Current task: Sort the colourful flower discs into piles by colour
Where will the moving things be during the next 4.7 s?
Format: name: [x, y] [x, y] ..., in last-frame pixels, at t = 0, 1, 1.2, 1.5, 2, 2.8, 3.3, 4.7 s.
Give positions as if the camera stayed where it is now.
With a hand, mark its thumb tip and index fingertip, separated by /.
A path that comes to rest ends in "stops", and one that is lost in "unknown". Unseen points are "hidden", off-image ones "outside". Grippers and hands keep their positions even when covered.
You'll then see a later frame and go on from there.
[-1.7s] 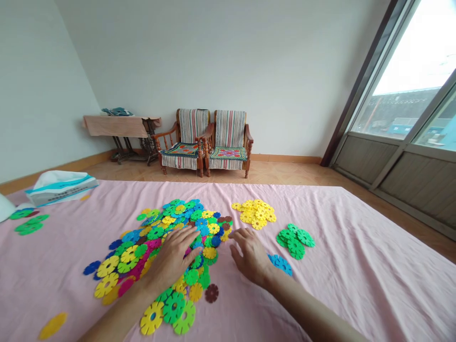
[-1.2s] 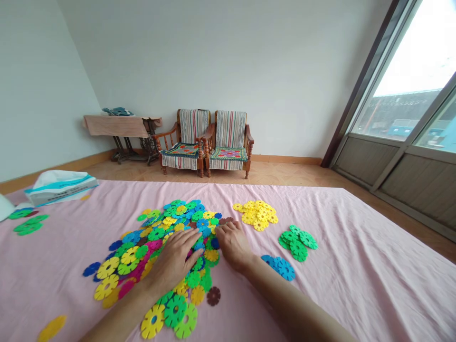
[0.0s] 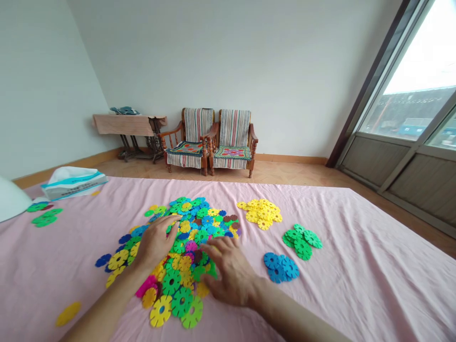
green flower disc: hidden hidden hidden hidden hidden [244, 247] [257, 240] hidden
yellow flower disc: [161, 311] [203, 253] hidden hidden hidden hidden hidden hidden
left hand: [179, 223]/[182, 219] [197, 235]/[200, 226] [208, 248]/[211, 227] [215, 251]/[219, 228] [225, 235]/[230, 226] [227, 237]/[233, 237] [232, 241]/[239, 238] [227, 233]/[225, 238]
right hand: [204, 279]/[200, 249] [219, 248]/[209, 239] [241, 249]/[231, 237] [279, 242]/[272, 234] [280, 244]/[275, 242] [249, 240]/[246, 244] [263, 234]/[262, 235] [275, 234]/[268, 232]

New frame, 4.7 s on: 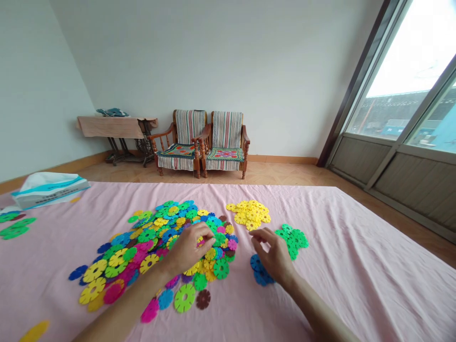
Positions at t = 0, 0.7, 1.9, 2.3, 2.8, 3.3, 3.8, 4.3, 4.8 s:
green flower disc: hidden hidden hidden hidden [233, 255] [292, 230] hidden hidden hidden
green flower disc: [221, 269] [221, 269] [221, 269] [221, 269] [221, 269] [221, 269] [225, 275] [227, 251] [254, 238]
left hand: [213, 237]/[211, 242] [210, 235]/[213, 238] [215, 253]/[221, 243] [216, 239]/[212, 247] [230, 247]/[228, 259] [212, 234]/[213, 238] [225, 292]/[234, 272] [225, 247]/[225, 253] [225, 244]/[227, 248]
right hand: [262, 236]/[255, 234] [297, 224]/[296, 230] [284, 227]/[280, 225] [278, 228]/[274, 226] [241, 254]/[239, 257] [298, 225]/[294, 225] [292, 224]/[290, 222] [270, 232]/[265, 232] [263, 237]/[263, 244]

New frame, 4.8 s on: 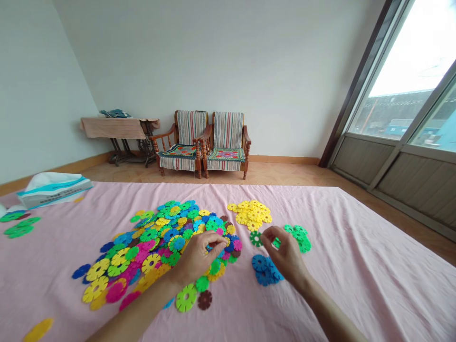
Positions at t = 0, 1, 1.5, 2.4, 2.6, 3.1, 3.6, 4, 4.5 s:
yellow flower disc: hidden hidden [205, 251] [210, 242] [230, 255] [259, 227] [259, 212] hidden hidden
left hand: [226, 245]/[228, 248] [227, 282]/[227, 282] [201, 248]/[209, 242] [218, 237]/[216, 247] [228, 246]/[226, 254] [206, 227]/[207, 228] [197, 228]/[201, 221] stops
right hand: [265, 237]/[265, 245] [289, 229]/[286, 231] [288, 229]/[285, 231] [263, 239]/[259, 240] [242, 255]/[240, 256] [264, 229]/[265, 235] [263, 212]/[260, 211] [224, 230]/[217, 228] [221, 226]/[217, 230]

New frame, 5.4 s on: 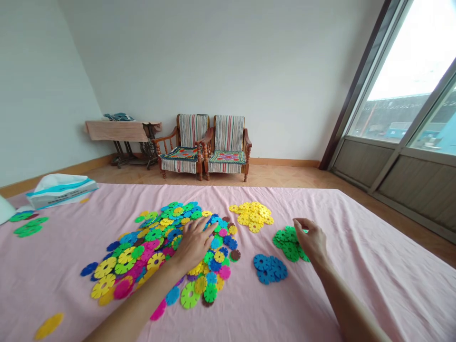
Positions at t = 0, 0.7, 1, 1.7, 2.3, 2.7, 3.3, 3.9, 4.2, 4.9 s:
green flower disc: hidden hidden hidden hidden [226, 244] [258, 233] [300, 232] hidden hidden hidden
blue flower disc: hidden hidden hidden hidden hidden hidden hidden hidden [212, 219] [255, 264]
left hand: [210, 235]/[218, 225] [222, 246]/[227, 236] [223, 244]/[221, 250] [221, 243]/[228, 240] [224, 234]/[222, 245] [223, 233]/[223, 241] [201, 222]/[205, 221] [216, 227]/[223, 226] [218, 218]/[221, 220] [252, 266]/[261, 254]
right hand: [296, 222]/[293, 223] [287, 225]/[282, 224] [282, 227]/[278, 226] [265, 236]/[258, 237] [244, 250]/[239, 248] [263, 232]/[260, 233] [301, 221]/[297, 220] [284, 226]/[280, 227] stops

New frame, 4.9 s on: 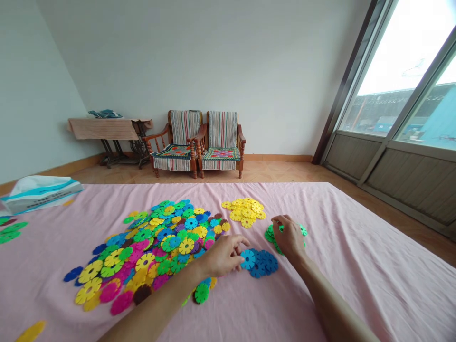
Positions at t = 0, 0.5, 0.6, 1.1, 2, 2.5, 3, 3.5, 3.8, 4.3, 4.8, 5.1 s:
small light blue flower disc: hidden [231, 225] [218, 208] [204, 195] [203, 197] [203, 197] [203, 197] [203, 197] hidden hidden hidden hidden
small light blue flower disc: [191, 224] [191, 224] [191, 224] [191, 224] [191, 224] [192, 224] [192, 223] [200, 192] [204, 194] stops
left hand: [243, 262]/[252, 249] [226, 223]/[228, 222] [214, 208]/[216, 206] [204, 192]/[200, 190] [189, 230]/[191, 221] [190, 230]/[192, 222] [189, 230]/[191, 222] [201, 198]/[199, 193] [205, 195]/[203, 192] [207, 197]/[206, 192] [202, 223]/[206, 218] [200, 228]/[204, 220]
right hand: [276, 221]/[271, 222] [267, 226]/[262, 227] [267, 226]/[262, 226] [266, 227]/[261, 228] [264, 228]/[260, 228] stops

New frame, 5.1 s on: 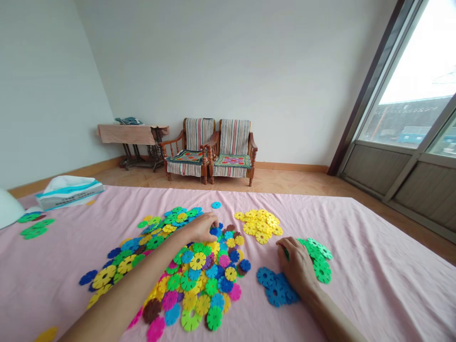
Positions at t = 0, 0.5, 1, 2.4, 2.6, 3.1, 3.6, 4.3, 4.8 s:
blue flower disc: [215, 230] [215, 224] [262, 256] hidden hidden hidden hidden hidden hidden
yellow flower disc: hidden hidden hidden [205, 243] [236, 269] [266, 239] [253, 229] hidden hidden
left hand: [213, 238]/[217, 230] [220, 226]/[218, 229] [241, 251]/[240, 256] [208, 240]/[202, 254] [234, 259]/[231, 270] [192, 232]/[194, 233] [191, 235]/[192, 238] stops
right hand: [281, 247]/[276, 247] [280, 245]/[273, 245] [264, 251]/[259, 251] [273, 253]/[266, 256] [252, 270]/[247, 270] [270, 239]/[272, 244] [258, 229]/[254, 227] [218, 255]/[217, 244] [254, 231]/[253, 231]

